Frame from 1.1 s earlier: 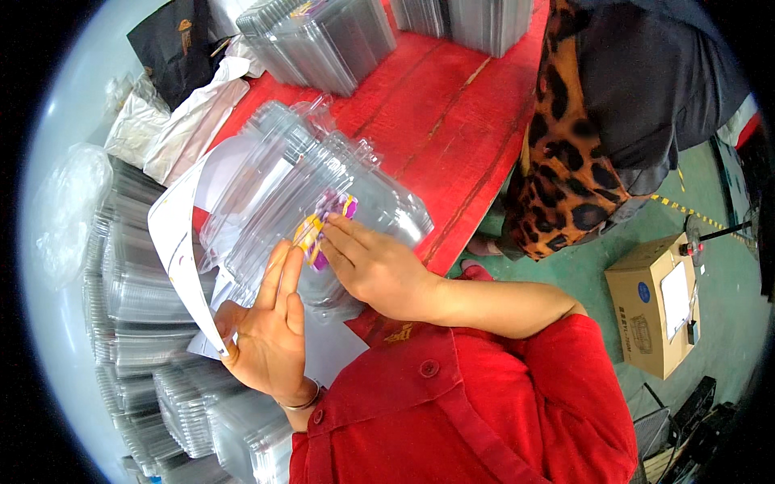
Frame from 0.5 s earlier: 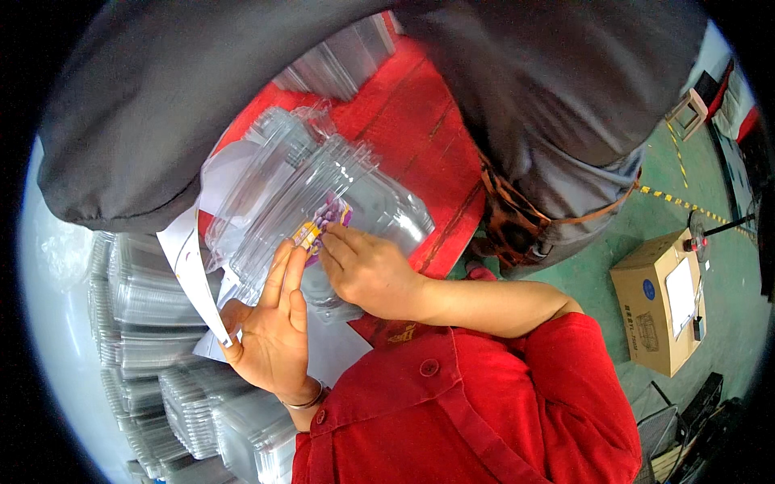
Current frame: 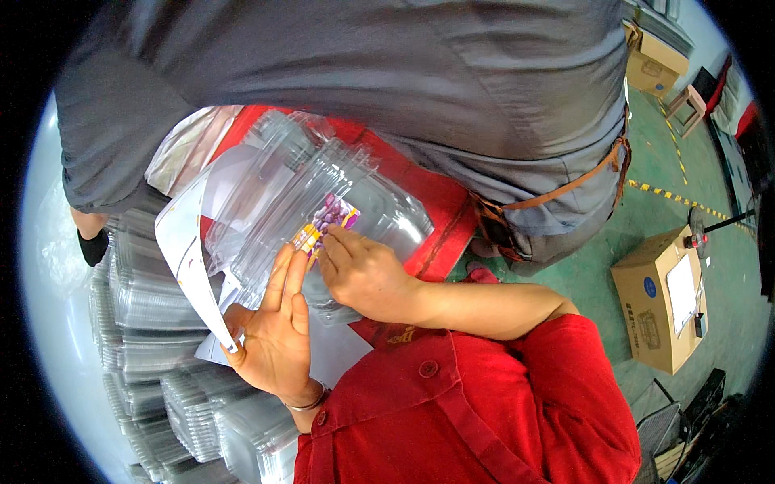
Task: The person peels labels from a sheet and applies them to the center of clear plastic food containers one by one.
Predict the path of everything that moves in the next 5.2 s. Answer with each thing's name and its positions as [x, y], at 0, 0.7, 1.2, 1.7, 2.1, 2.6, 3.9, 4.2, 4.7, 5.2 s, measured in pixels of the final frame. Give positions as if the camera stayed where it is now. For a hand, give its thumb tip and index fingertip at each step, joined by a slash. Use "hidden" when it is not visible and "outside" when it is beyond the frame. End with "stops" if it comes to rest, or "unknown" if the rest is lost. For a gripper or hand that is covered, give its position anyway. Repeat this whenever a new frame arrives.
white label backing sheet: hidden [185, 236] [200, 248] [315, 258] [243, 259] [259, 310] stops
bunch of labeled clear plastic containers: [325, 221] [330, 219] [330, 228] [383, 191] [329, 238] [324, 234] [268, 233] [225, 223] [166, 99] [213, 7]
right hand: [339, 273]/[330, 248] [341, 273]/[333, 249] [327, 267]/[326, 233] [375, 275]/[355, 240] [370, 269]/[340, 237] [355, 258]/[343, 224] [285, 213]/[262, 209] [229, 191]/[213, 189] [140, 33]/[133, 34] outside

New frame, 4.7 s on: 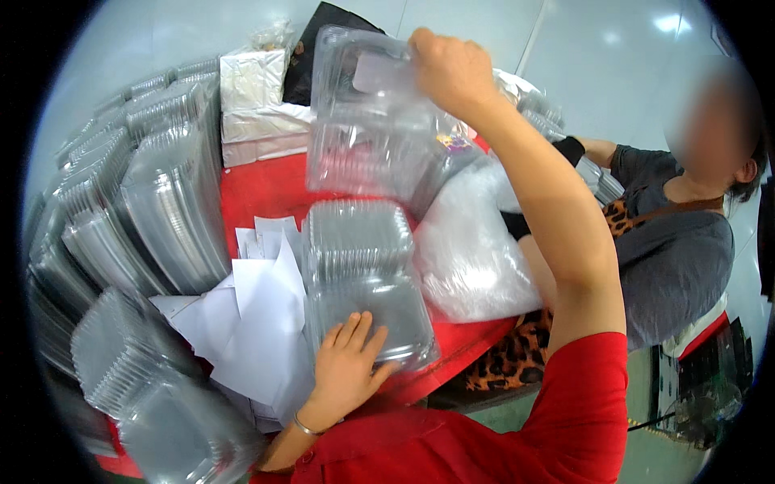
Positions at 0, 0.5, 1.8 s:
bunch of labeled clear plastic containers: [378, 115] [415, 71] [435, 125]
right hand: [426, 56]/[419, 46] [474, 102]/[467, 88] [424, 155]/[430, 131]

